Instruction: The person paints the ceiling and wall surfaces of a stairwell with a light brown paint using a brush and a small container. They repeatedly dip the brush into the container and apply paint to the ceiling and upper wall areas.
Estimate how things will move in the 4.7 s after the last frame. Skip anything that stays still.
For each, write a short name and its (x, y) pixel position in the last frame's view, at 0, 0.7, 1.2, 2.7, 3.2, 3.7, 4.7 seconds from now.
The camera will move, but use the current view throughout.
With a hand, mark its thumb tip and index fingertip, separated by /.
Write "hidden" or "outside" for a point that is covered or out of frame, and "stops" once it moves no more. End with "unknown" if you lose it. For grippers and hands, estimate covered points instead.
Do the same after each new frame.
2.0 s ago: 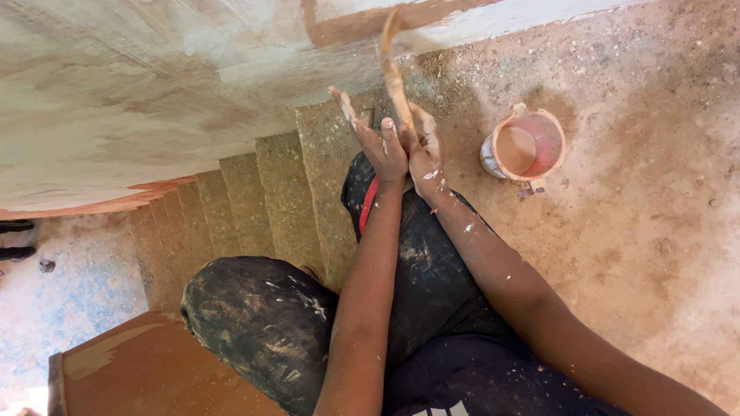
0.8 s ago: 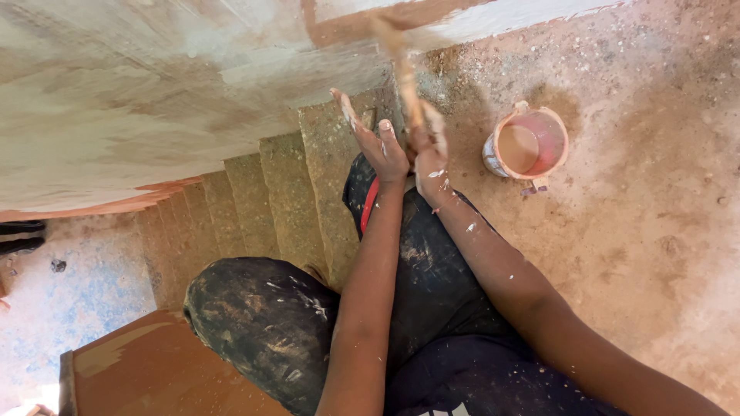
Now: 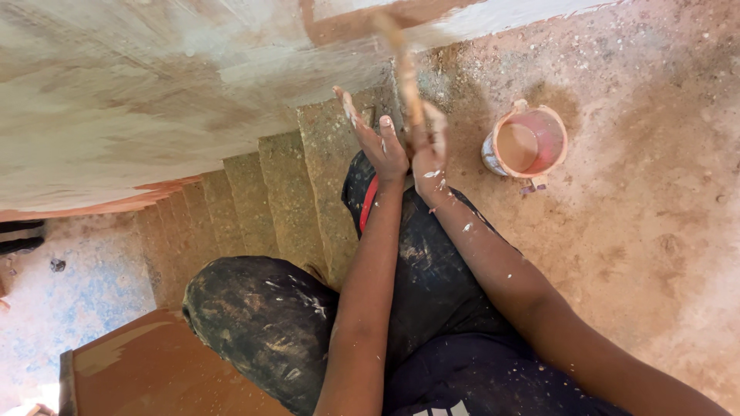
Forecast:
wooden-handled paintbrush: (406, 72) (367, 91) (474, 53) (422, 65) (490, 51) (476, 51) (399, 72)
left hand: (383, 116)/(343, 94) (385, 117)/(351, 89) (422, 90)/(386, 54) (414, 109)/(386, 74) (409, 111)/(382, 74) (407, 112)/(380, 76) (407, 110)/(376, 76)
right hand: (411, 109)/(415, 88) (396, 121)/(398, 97) (460, 100)/(469, 89) (430, 115)/(438, 87) (470, 96)/(483, 75) (462, 97)/(471, 82) (429, 110)/(431, 88)

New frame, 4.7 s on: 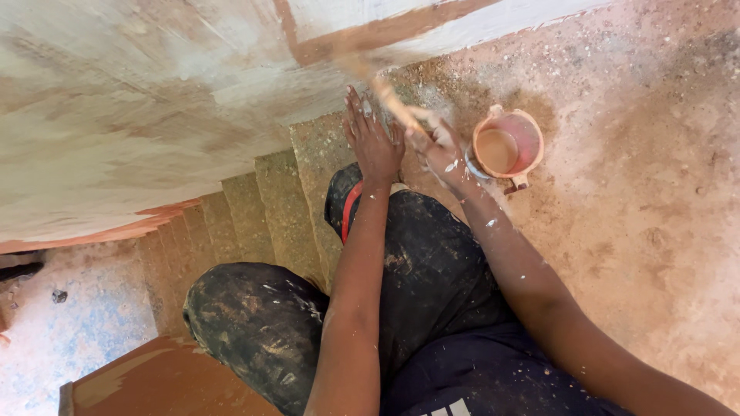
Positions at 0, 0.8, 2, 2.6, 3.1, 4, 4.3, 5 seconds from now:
wooden-handled paintbrush: (382, 88) (466, 58) (487, 61) (475, 58) (429, 60) (539, 163) (531, 164) (626, 220)
small pink paint container: (505, 146) (505, 146) (505, 146) (505, 146) (505, 146) (505, 146) (507, 151) (543, 195)
left hand: (393, 123)/(361, 92) (392, 123)/(359, 98) (394, 125)/(360, 100) (394, 127)/(362, 99) (396, 128)/(363, 103) (478, 148)/(468, 148) (476, 155)/(469, 158) (512, 193)/(502, 195)
right hand: (412, 121)/(413, 101) (452, 104)/(461, 88) (463, 94)/(464, 82) (462, 99)/(456, 85) (439, 95)/(426, 100) (572, 189)/(573, 173) (554, 182)/(555, 169) (674, 253)/(696, 239)

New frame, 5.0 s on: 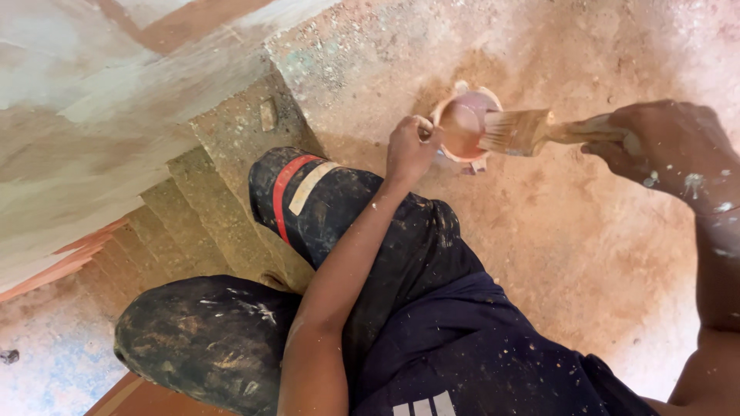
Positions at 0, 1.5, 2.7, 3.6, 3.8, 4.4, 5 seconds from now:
wooden-handled paintbrush: (546, 132) (555, 95) (374, 21) (315, 31) (302, 39) (387, 0) (376, 1)
left hand: (440, 129)/(431, 133) (445, 126)/(434, 129) (346, 79)/(323, 65) (331, 85)/(318, 77) (326, 87)/(314, 76) (327, 81)/(318, 75) (322, 83)/(313, 78)
right hand: (589, 154)/(606, 135) (602, 94)/(617, 87) (399, 54)/(407, 29) (350, 78)/(351, 61) (348, 86)/(353, 68) (401, 52)/(415, 56) (400, 49)/(413, 42)

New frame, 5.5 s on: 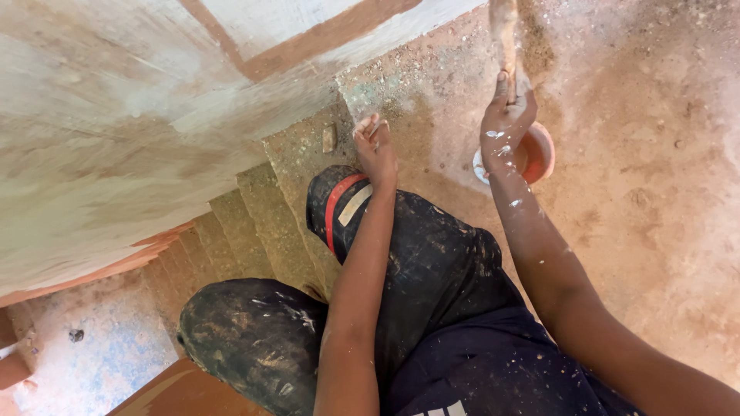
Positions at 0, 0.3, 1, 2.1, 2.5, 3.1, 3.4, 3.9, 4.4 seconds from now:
wooden-handled paintbrush: (506, 29) (473, 39) (517, 25) (530, 17) (419, 63) (468, 40) (476, 36) (498, 24) (389, 67)
right hand: (504, 62)/(504, 67) (480, 80)/(485, 79) (512, 72)/(515, 71) (530, 47)/(526, 54) (450, 103)/(469, 87) (486, 80)/(492, 73) (485, 84)/(505, 75) (504, 62)/(502, 71) (419, 101)/(420, 108)

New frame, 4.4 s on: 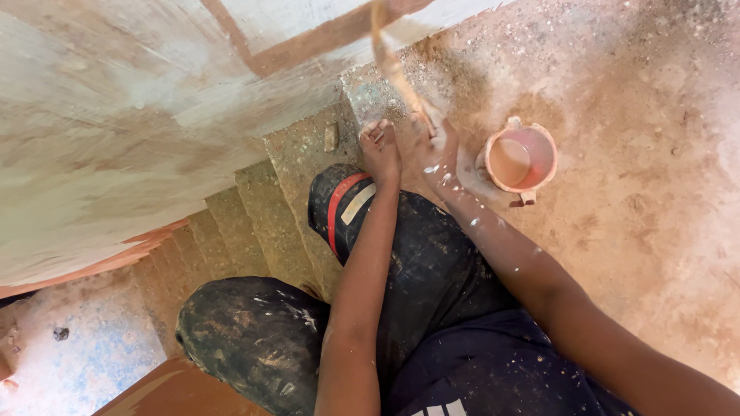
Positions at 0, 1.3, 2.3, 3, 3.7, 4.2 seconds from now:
wooden-handled paintbrush: (393, 69) (520, 27) (342, 85) (364, 66) (301, 106) (287, 101)
left hand: (388, 119)/(377, 118) (393, 117)/(380, 116) (375, 115)/(376, 115) (290, 112)/(284, 116) (282, 160)/(261, 141) (270, 163)/(256, 151)
right hand: (423, 104)/(422, 110) (518, 57)/(530, 50) (378, 117)/(381, 103) (375, 101)/(405, 88) (294, 134)/(305, 120) (301, 138)/(298, 123)

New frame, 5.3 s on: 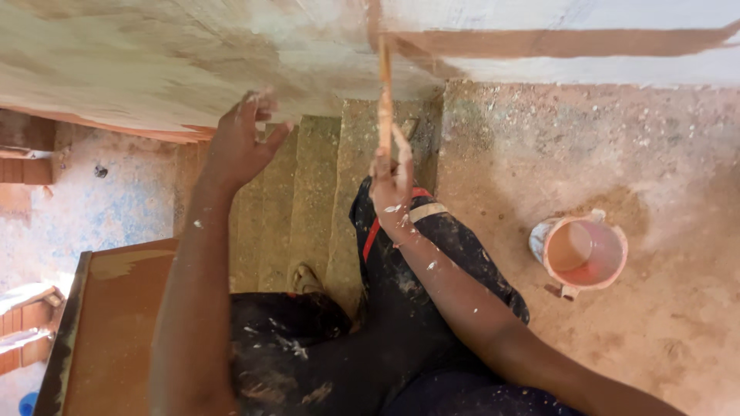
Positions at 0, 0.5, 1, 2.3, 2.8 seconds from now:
wooden-handled paintbrush: (385, 104) (390, 91) (418, 96) (381, 83) (442, 92)
left hand: (290, 126)/(270, 91) (322, 102)/(305, 65) (339, 72)/(319, 31) (337, 78)/(308, 35) (333, 78)/(302, 36)
right hand: (380, 149)/(392, 124) (381, 145)/(394, 119) (398, 135)/(420, 112) (378, 133)/(389, 103) (413, 126)/(417, 120)

